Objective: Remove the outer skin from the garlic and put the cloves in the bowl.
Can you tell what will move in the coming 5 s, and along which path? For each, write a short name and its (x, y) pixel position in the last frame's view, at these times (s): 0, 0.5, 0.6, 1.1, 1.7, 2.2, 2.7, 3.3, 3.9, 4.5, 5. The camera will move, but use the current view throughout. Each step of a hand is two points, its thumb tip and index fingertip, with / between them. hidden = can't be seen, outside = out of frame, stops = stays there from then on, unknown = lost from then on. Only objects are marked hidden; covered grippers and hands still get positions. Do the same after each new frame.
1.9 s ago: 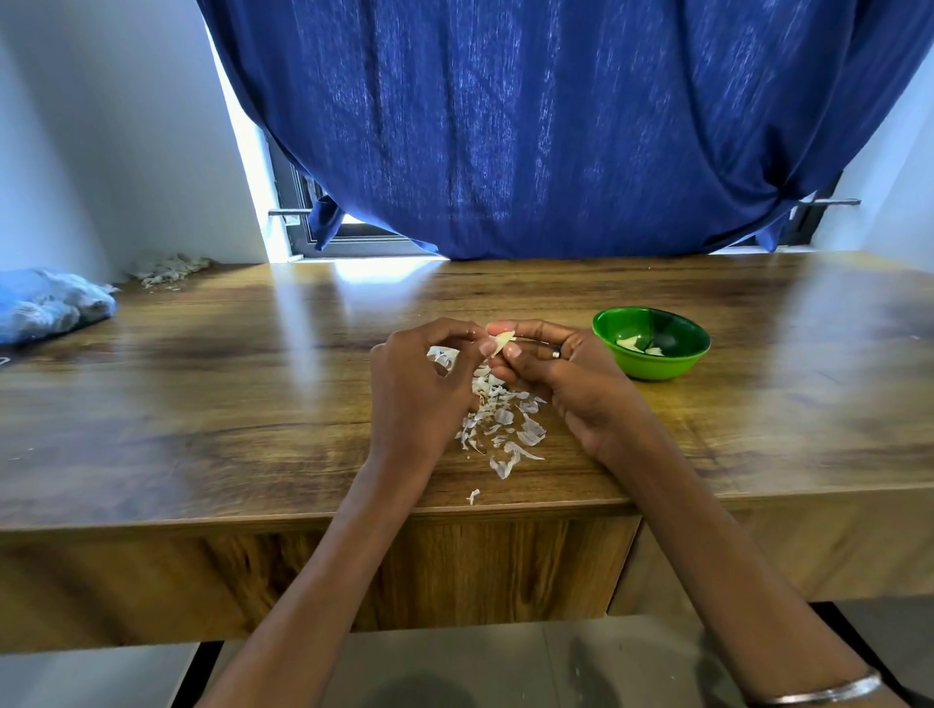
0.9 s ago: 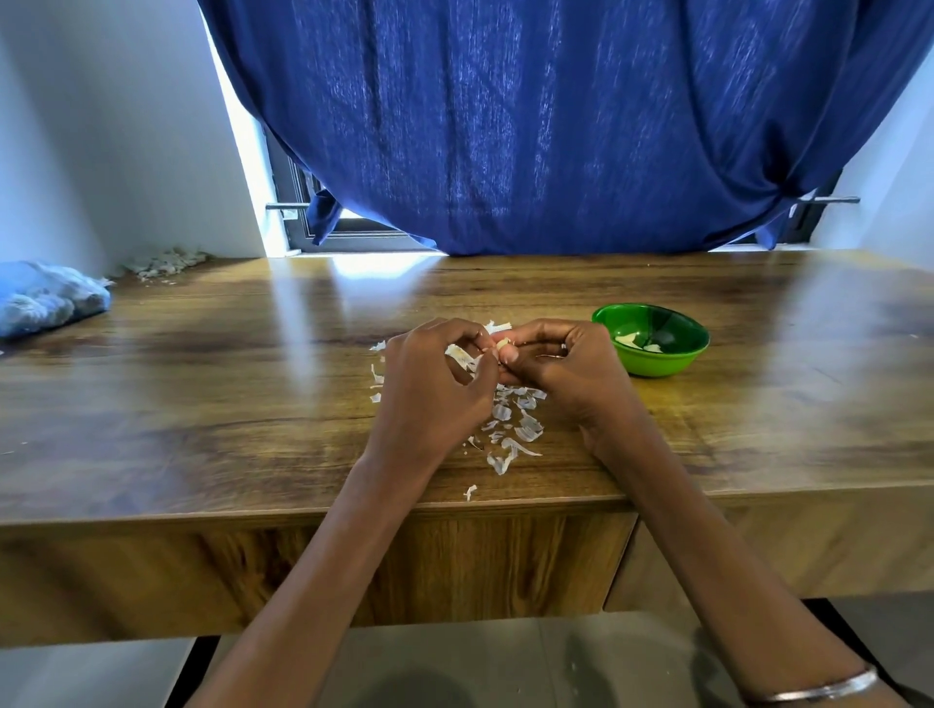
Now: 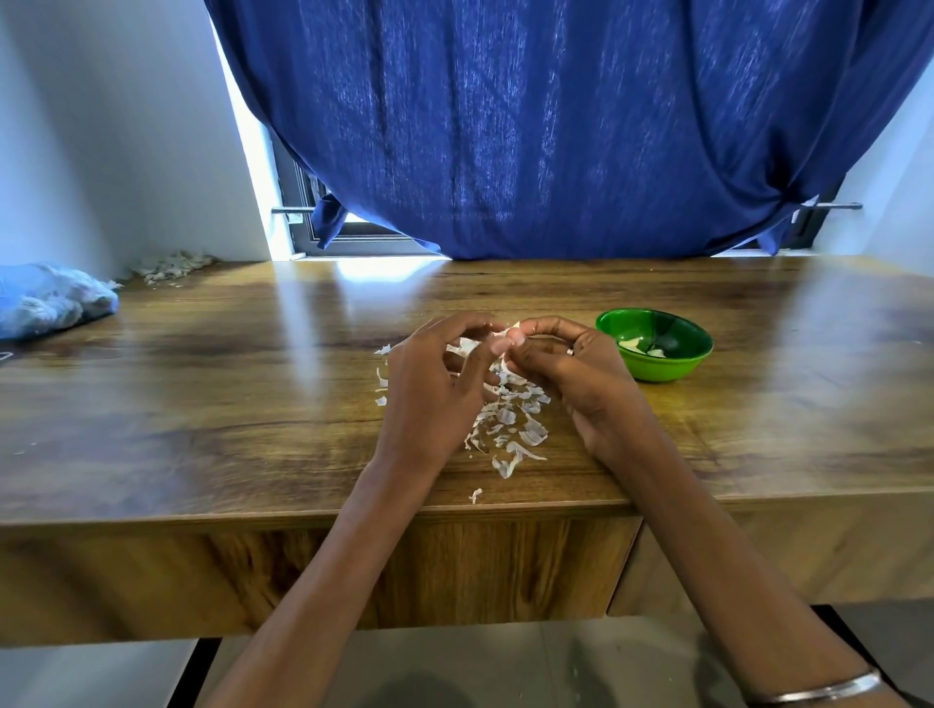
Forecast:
garlic clove: (509, 334) (496, 339) (496, 337) (494, 339) (493, 341) (489, 328) stops
left hand: (499, 336)/(498, 323) (487, 346)/(485, 339) (492, 343)/(485, 338) (484, 343)/(483, 340) (480, 348)/(487, 348) (472, 326)/(482, 335) (471, 327)/(476, 332) (490, 340)/(480, 338) (476, 339)/(484, 336) (476, 340)/(481, 338) (479, 335)/(472, 321)
right hand: (505, 343)/(510, 334) (499, 352)/(500, 335) (495, 352)/(495, 337) (493, 355)/(493, 344) (492, 359)/(495, 350) (490, 346)/(487, 327) (492, 343)/(485, 327) (499, 338)/(492, 323) (493, 338)/(484, 323) (497, 341)/(485, 330) (498, 339)/(493, 328)

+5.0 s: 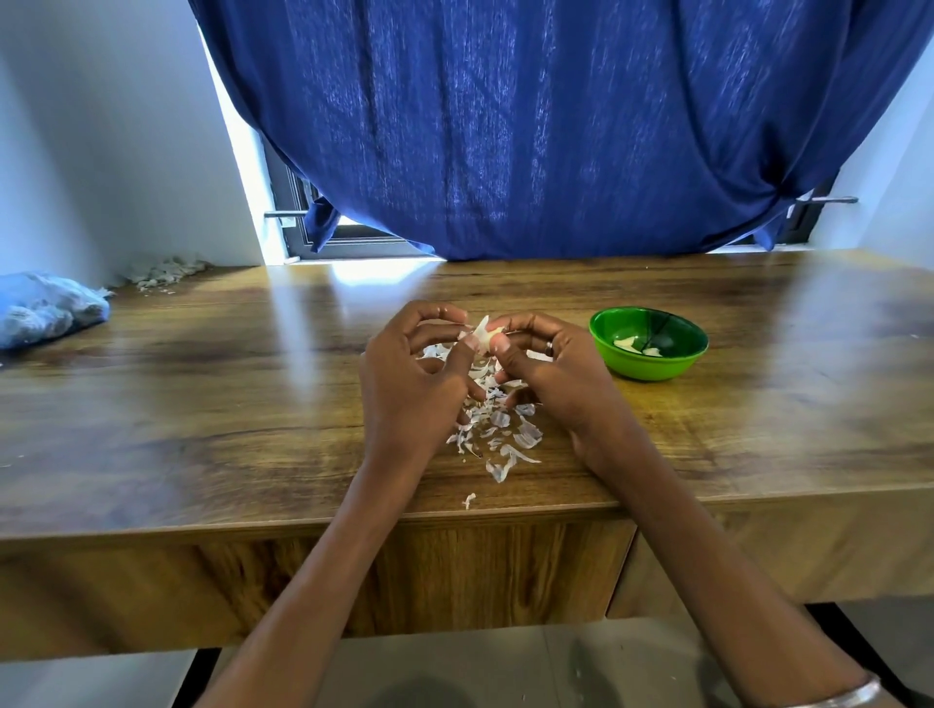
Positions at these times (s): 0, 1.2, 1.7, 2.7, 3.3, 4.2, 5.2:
left hand: (471, 338)/(464, 324) (462, 341)/(449, 338) (464, 336)/(469, 318) (474, 348)/(477, 344) (491, 350)/(485, 339) (484, 349)/(469, 325) (492, 348)/(479, 342)

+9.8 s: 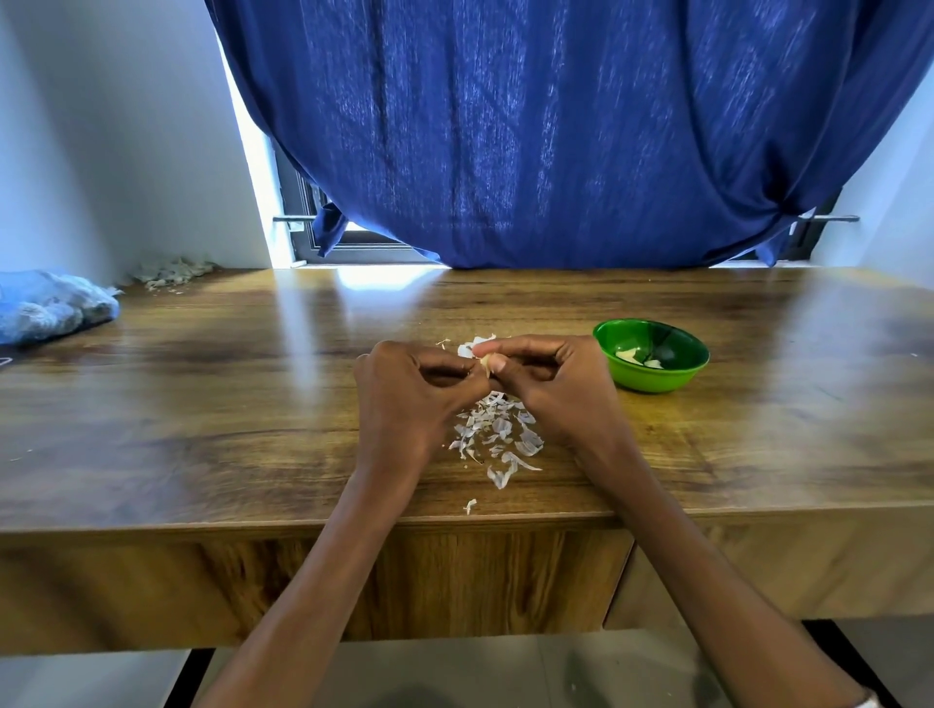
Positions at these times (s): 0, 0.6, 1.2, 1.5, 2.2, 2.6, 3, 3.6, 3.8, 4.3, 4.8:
left hand: (489, 368)/(484, 359) (486, 367)/(482, 356) (477, 351)/(475, 330) (490, 358)/(490, 355) (491, 374)/(480, 362) (493, 372)/(478, 369) (480, 362)/(473, 357) (489, 363)/(465, 321) (483, 359)/(464, 318) (487, 358)/(470, 314) (478, 355)/(466, 332)

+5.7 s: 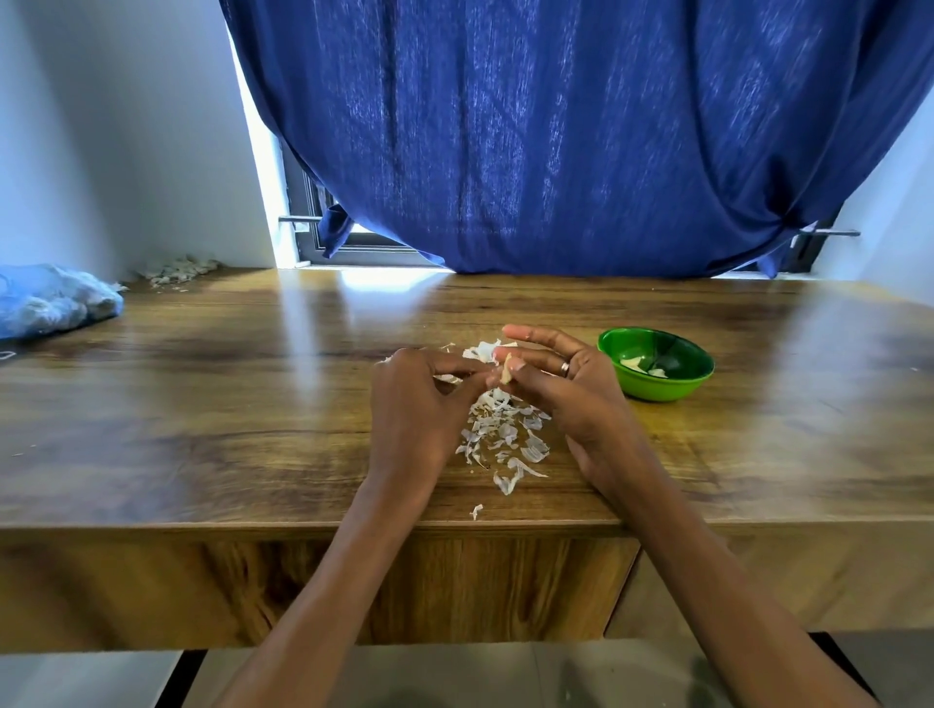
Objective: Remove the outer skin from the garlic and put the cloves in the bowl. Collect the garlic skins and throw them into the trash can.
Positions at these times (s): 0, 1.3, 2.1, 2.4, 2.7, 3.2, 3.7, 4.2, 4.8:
garlic clove: (506, 371) (502, 363) (555, 356) (635, 340) hidden hidden hidden hidden hidden
pile of garlic skins: (496, 419) (496, 419) (496, 419) (496, 419) (496, 419) (496, 419) (496, 419) (481, 393) (471, 374)
left hand: (494, 371)/(488, 351) (452, 335)/(471, 344) (503, 347)/(502, 383) (495, 340)/(496, 378) (460, 341)/(473, 340) (469, 367)/(485, 347) (473, 347)/(464, 342) (386, 330)/(388, 347) (396, 293)/(415, 335)
right hand: (508, 366)/(507, 330) (507, 357)/(502, 360) (556, 358)/(557, 342) (638, 331)/(638, 313) (661, 342)/(638, 330) (578, 347)/(551, 330) (509, 371)/(462, 308) (536, 367)/(549, 349) (535, 304)/(521, 333)

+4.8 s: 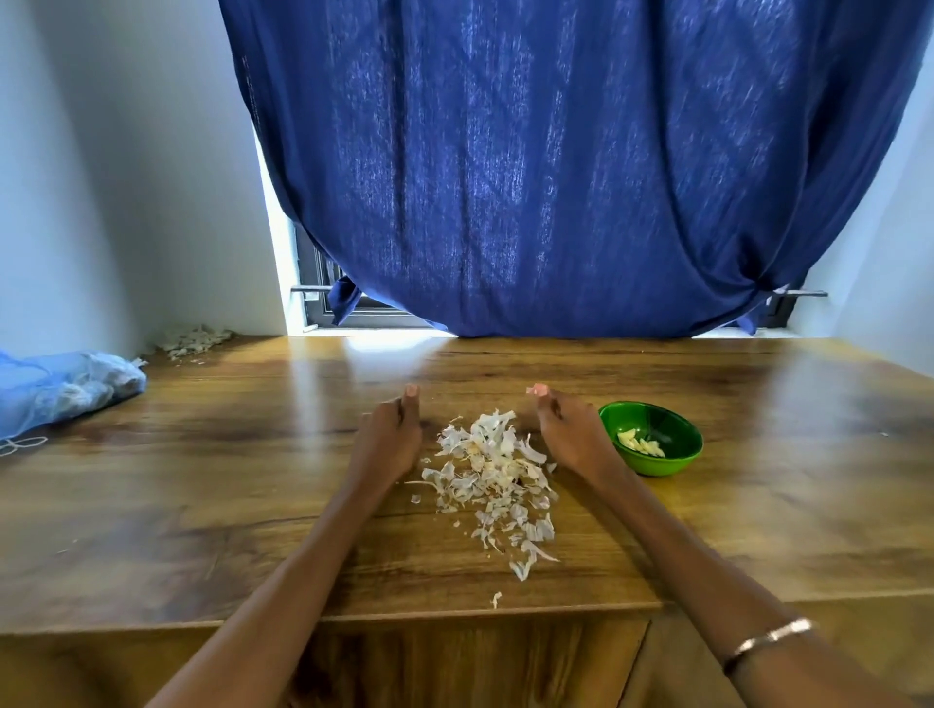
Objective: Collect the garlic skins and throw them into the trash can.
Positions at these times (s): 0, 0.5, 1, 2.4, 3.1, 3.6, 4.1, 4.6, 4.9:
pile of garlic skins: (492, 480) (478, 468) (474, 462) (478, 465) stops
left hand: (412, 382)/(428, 417) (397, 360)/(437, 391) (409, 367)/(446, 395) (419, 412)/(428, 378) (419, 385)/(445, 387) (406, 362)/(423, 359) (398, 361)/(423, 390) (422, 368)/(458, 399) (415, 371)/(452, 396)
right hand: (538, 388)/(525, 411) (498, 372)/(466, 397) (474, 359)/(451, 365) (467, 402)/(446, 387) (453, 384)/(447, 368) (439, 422)/(450, 386) (463, 369)/(472, 412) (506, 394)/(492, 419) (529, 392)/(496, 402)

